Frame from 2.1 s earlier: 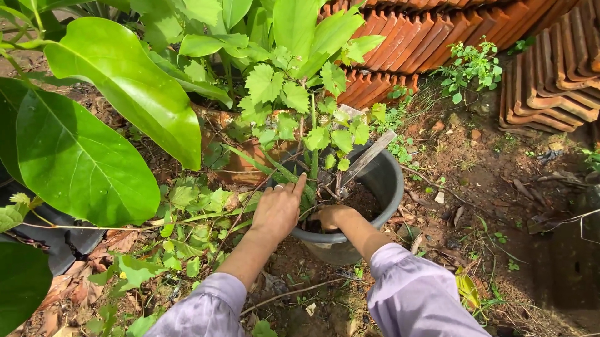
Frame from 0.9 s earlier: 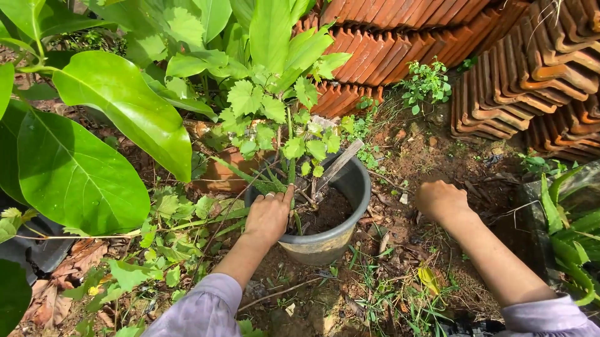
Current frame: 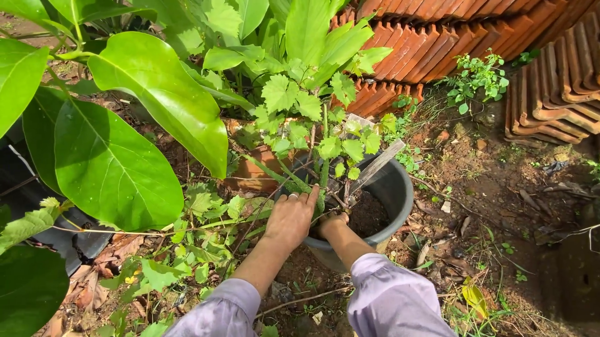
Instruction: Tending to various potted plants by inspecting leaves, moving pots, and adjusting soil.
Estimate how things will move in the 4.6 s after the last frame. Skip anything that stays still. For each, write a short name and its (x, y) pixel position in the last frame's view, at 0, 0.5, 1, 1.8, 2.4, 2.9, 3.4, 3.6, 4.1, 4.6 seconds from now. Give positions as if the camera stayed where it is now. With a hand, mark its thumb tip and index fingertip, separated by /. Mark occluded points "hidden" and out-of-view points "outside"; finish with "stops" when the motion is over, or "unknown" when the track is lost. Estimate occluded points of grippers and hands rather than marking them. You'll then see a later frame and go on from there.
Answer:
left hand: (304, 216)/(314, 191) (309, 219)/(322, 194) (322, 221)/(336, 202) (324, 220)/(330, 206) (377, 200)/(381, 187) (207, 131)/(230, 94) outside/(29, 133) outside/(13, 98) unknown
right hand: (315, 230)/(310, 230) (369, 220)/(355, 224) (440, 233)/(431, 226) (378, 216)/(370, 212) (435, 171)/(426, 172) (266, 54)/(258, 65) (225, 74)/(231, 68) outside/(169, 0) unknown

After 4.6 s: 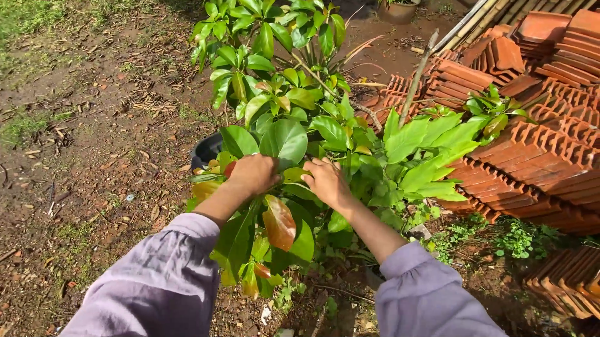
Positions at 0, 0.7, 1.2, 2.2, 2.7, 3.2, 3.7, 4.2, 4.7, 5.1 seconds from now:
broad-leaved avocado sapling: (261, 192) (263, 192) (253, 197) (278, 195) (305, 194) (306, 200) hidden hidden hidden hidden
left hand: (279, 181)/(268, 177) (279, 180)/(276, 183) (272, 194)/(275, 189) (329, 208)/(330, 204) (372, 237)/(375, 237) (437, 301)/(437, 302) outside outside outside outside
right hand: (304, 177)/(305, 175) (318, 185)/(318, 179) (315, 196)/(317, 194) (350, 208)/(350, 209) (403, 251)/(399, 255) outside outside outside outside outside

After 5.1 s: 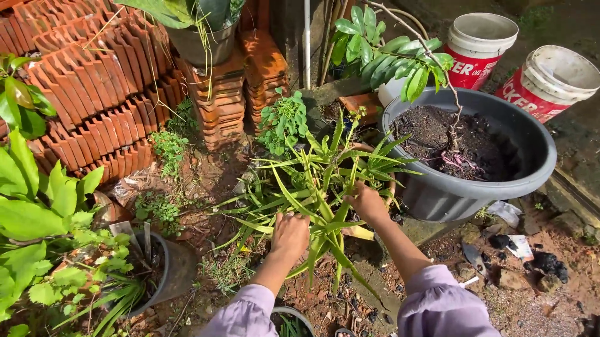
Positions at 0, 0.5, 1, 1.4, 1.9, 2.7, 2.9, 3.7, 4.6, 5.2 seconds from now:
thin sapling with glossy leaves: (408, 58) (408, 58) (408, 58) (408, 58) (408, 58) (398, 55) (396, 60) (389, 72) (399, 54) (401, 56)
left hand: (302, 230)/(305, 226) (321, 184)/(321, 179) (326, 166)/(324, 163) (340, 152)/(345, 148) (355, 140)/(347, 140) (414, 56)/(405, 62) (397, 58)/(395, 65) (386, 81)/(385, 86) (408, 79)/(411, 69) (411, 115)/(412, 111)
right hand: (343, 197)/(351, 188) (355, 196)/(353, 195) (335, 169)/(331, 171) (346, 157)/(343, 158) (371, 134)/(365, 138) (430, 78)/(425, 83) (426, 91)/(424, 96) (417, 82)/(415, 85) (444, 104)/(439, 106) (453, 153)/(449, 156)

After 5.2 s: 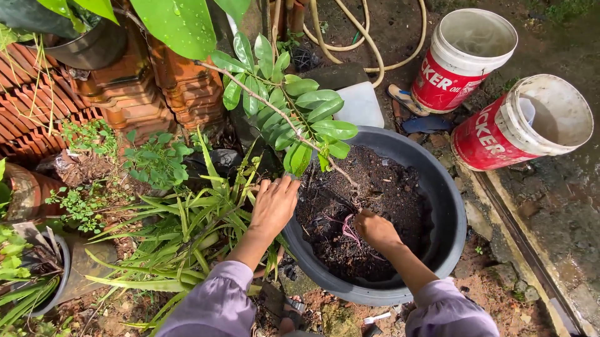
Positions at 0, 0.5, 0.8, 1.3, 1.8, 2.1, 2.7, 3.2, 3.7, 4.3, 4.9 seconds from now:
large aloe vera plant: (187, 276) (187, 276) (187, 276) (187, 276) (187, 276) (187, 276) (187, 276) (187, 276) (192, 284) (192, 289) (188, 295)
left hand: (293, 192)/(298, 185) (270, 195)/(272, 190) (266, 201)/(270, 194) (300, 215)/(305, 208) (280, 224)/(283, 217) (220, 239)/(224, 230) (181, 274)/(183, 268) (177, 295)/(177, 282) (175, 294)/(174, 283) (183, 305)/(181, 292) (193, 300)/(192, 287)
right hand: (357, 223)/(355, 223) (326, 195)/(320, 180) (325, 201)/(326, 193) (391, 233)/(394, 223) (411, 253)/(419, 243) (317, 247)/(315, 240) (259, 277)/(261, 272) (253, 290)/(233, 274) (239, 263)/(234, 250) (260, 283)/(237, 272) (299, 303)/(288, 301)

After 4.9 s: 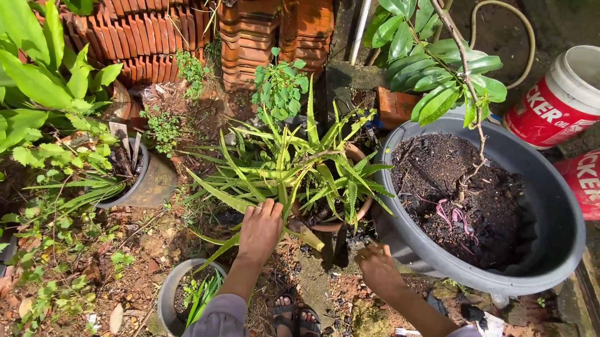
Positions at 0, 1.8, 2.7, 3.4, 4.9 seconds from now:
large aloe vera plant: (279, 211) (268, 207) (267, 207) (282, 212) (259, 218)
left hand: (279, 219)/(280, 207) (243, 195)/(246, 189) (237, 206)/(240, 200) (259, 225)/(262, 220) (222, 247)/(224, 250)
right hand: (371, 267)/(358, 262) (336, 197)/(331, 190) (348, 196)/(344, 186) (322, 227)/(321, 224) (269, 246)/(278, 257)

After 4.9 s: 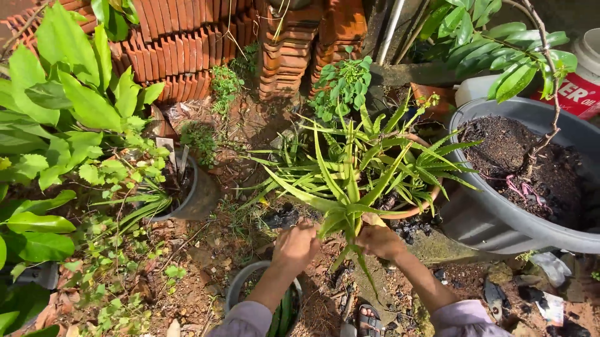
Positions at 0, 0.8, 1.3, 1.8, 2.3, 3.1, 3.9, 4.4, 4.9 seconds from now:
large aloe vera plant: (350, 208) (338, 205) (340, 199) (323, 191) (305, 178) (292, 154) hidden hidden hidden
left hand: (315, 241)/(313, 245) (260, 217)/(260, 215) (229, 211)/(228, 208) (215, 197)/(215, 194) (198, 183)/(205, 180) (95, 170)/(96, 171) outside outside outside
right hand: (352, 239)/(360, 249) (339, 212)/(340, 212) (327, 188)/(328, 186) (310, 188)/(318, 167) (299, 189)/(302, 181) (196, 146)/(199, 143) (72, 143)/(73, 140) outside outside

